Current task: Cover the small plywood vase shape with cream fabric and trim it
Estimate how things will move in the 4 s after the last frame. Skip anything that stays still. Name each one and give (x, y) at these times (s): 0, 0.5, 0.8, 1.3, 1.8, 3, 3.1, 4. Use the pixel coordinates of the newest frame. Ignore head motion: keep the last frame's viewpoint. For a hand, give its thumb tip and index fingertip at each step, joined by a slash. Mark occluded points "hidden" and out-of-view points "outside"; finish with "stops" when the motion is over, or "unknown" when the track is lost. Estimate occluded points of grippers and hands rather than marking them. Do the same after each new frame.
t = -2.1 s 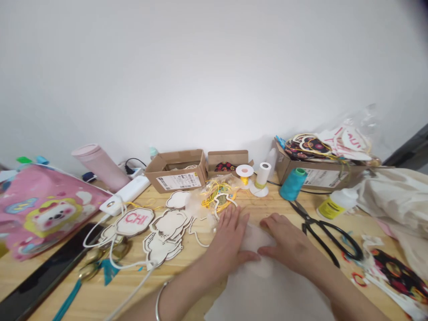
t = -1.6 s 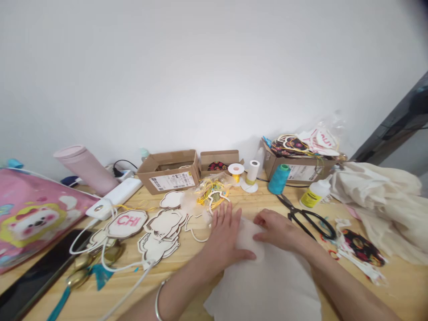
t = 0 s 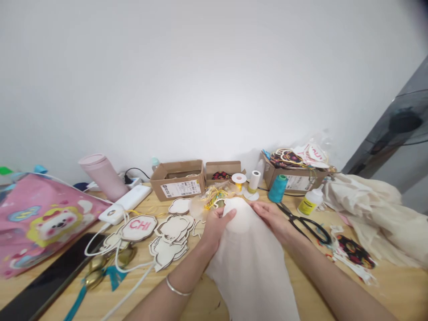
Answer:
small plywood vase shape with cream fabric facing: (238, 217) (223, 210) (232, 222) (235, 209) (197, 182) (234, 177) (239, 151) (259, 168)
long cream fabric sheet: (253, 267) (219, 277) (220, 283) (245, 302) (221, 265) (255, 246) (273, 235) (292, 251)
black scissors: (303, 225) (303, 225) (303, 225) (303, 225) (303, 225) (318, 227) (317, 225) (311, 197)
right hand: (251, 206)/(243, 205) (236, 202)/(231, 194) (232, 223)/(229, 218) (245, 208)/(247, 214) (277, 210)/(277, 211) (307, 221)/(302, 206) unknown

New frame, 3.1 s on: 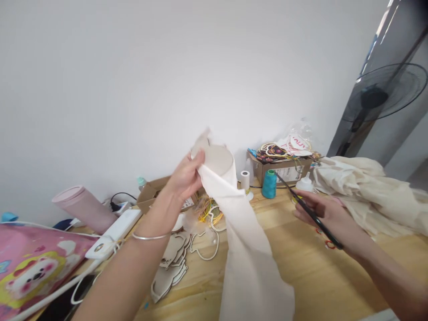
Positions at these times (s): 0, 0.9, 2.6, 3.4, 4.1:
small plywood vase shape with cream fabric facing: (217, 160) (240, 173) (222, 217) (221, 235) (219, 226)
long cream fabric sheet: (249, 250) (260, 260) (280, 270) (282, 274) (279, 263)
black scissors: (310, 217) (300, 192) (234, 201) (241, 224) (235, 265)
left hand: (209, 146)/(211, 135) (239, 160)/(237, 152) (206, 210)/(213, 208) (216, 233)/(213, 216) (216, 228)/(208, 213)

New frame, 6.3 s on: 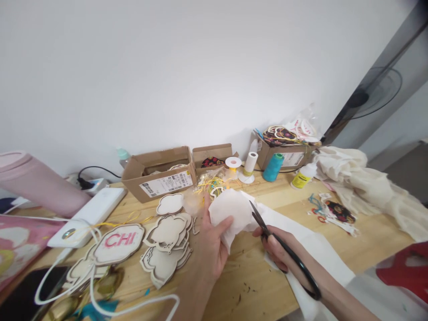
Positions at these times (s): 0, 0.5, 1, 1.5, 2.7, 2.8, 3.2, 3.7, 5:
long cream fabric sheet: (308, 250) (312, 244) (311, 244) (315, 247) (315, 253) (315, 250) (315, 245) (315, 242) (313, 240)
black scissors: (280, 247) (272, 245) (268, 244) (265, 241) (277, 231) (278, 231) (273, 235) (271, 230) (294, 234)
right hand: (266, 236)/(257, 243) (254, 238)/(252, 232) (251, 237)/(256, 235) (253, 233)/(252, 223) (262, 229)/(266, 238) (264, 228)/(264, 235) (257, 230)/(254, 229) (255, 226)/(259, 231) (284, 227)/(276, 242)

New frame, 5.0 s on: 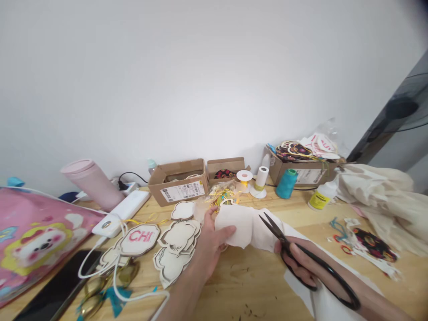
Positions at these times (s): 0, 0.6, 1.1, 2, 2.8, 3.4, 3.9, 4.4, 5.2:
small plywood vase shape with cream fabric facing: (234, 225) (231, 227) (234, 231) (235, 234) (236, 236) (236, 236) (237, 240) stops
long cream fabric sheet: (314, 263) (321, 276) stops
black scissors: (301, 256) (285, 259) (286, 257) (289, 254) (281, 257) (278, 256) (286, 252) (287, 256) (279, 254)
left hand: (234, 223)/(220, 207) (231, 220)/(229, 212) (236, 223)/(233, 214) (236, 225)/(230, 211) (237, 224)/(229, 213) (239, 224)/(230, 213) (242, 230)/(231, 214) (243, 229)/(232, 214) (245, 229)/(235, 216)
right hand: (288, 245)/(281, 262) (266, 240)/(259, 257) unknown

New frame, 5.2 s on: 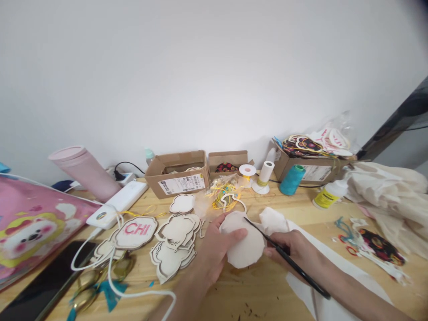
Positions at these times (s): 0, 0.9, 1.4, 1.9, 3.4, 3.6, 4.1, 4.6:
small plywood vase shape with cream fabric facing: (242, 240) (251, 246) (247, 243) (239, 228) (247, 235) (245, 235) (217, 231) (219, 232)
black scissors: (284, 254) (283, 248) (284, 238) (320, 205) (295, 206) (296, 204) (290, 200) (293, 200)
left hand: (248, 228)/(237, 213) (255, 233)/(247, 215) (250, 228)/(242, 214) (237, 218)/(234, 208) (242, 224)/(240, 217) (243, 226)/(239, 215) (230, 223)/(237, 215) (235, 233)/(246, 225)
right hand: (262, 251)/(281, 260) (266, 236)/(275, 256) (269, 222)/(272, 245) (303, 208)/(300, 208) (300, 209)/(288, 195) (302, 208)/(291, 196) (289, 204)/(284, 191) (286, 203)/(283, 192)

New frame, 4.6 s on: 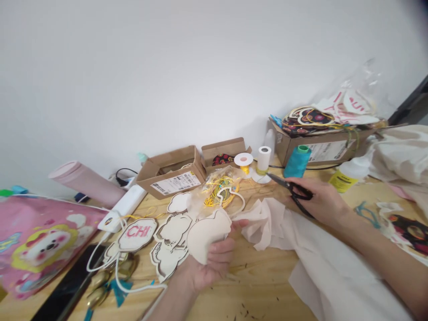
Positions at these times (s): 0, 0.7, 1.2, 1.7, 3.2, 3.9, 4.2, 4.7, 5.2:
small plywood vase shape with cream fabric facing: (208, 234) (210, 237) (214, 237) (218, 250) (229, 268) (230, 241) (229, 240) (223, 234) (241, 265)
long cream fabric sheet: (328, 267) (339, 277) (335, 276) (343, 257) (318, 220) stops
black scissors: (294, 190) (288, 211) (288, 205) (308, 184) hidden (295, 269) (296, 282) (276, 288) (288, 251)
left hand: (225, 233)/(239, 223) (228, 231)/(243, 223) (234, 233)/(248, 229) (238, 235)/(256, 242) (223, 260)/(223, 233) (237, 241)/(237, 226) (236, 239)/(236, 225) (228, 236)/(230, 222) (234, 261)/(244, 247)
right hand: (286, 194)/(283, 181) (292, 211)/(277, 207) (293, 209)/(278, 201) (309, 182)/(292, 175) unknown

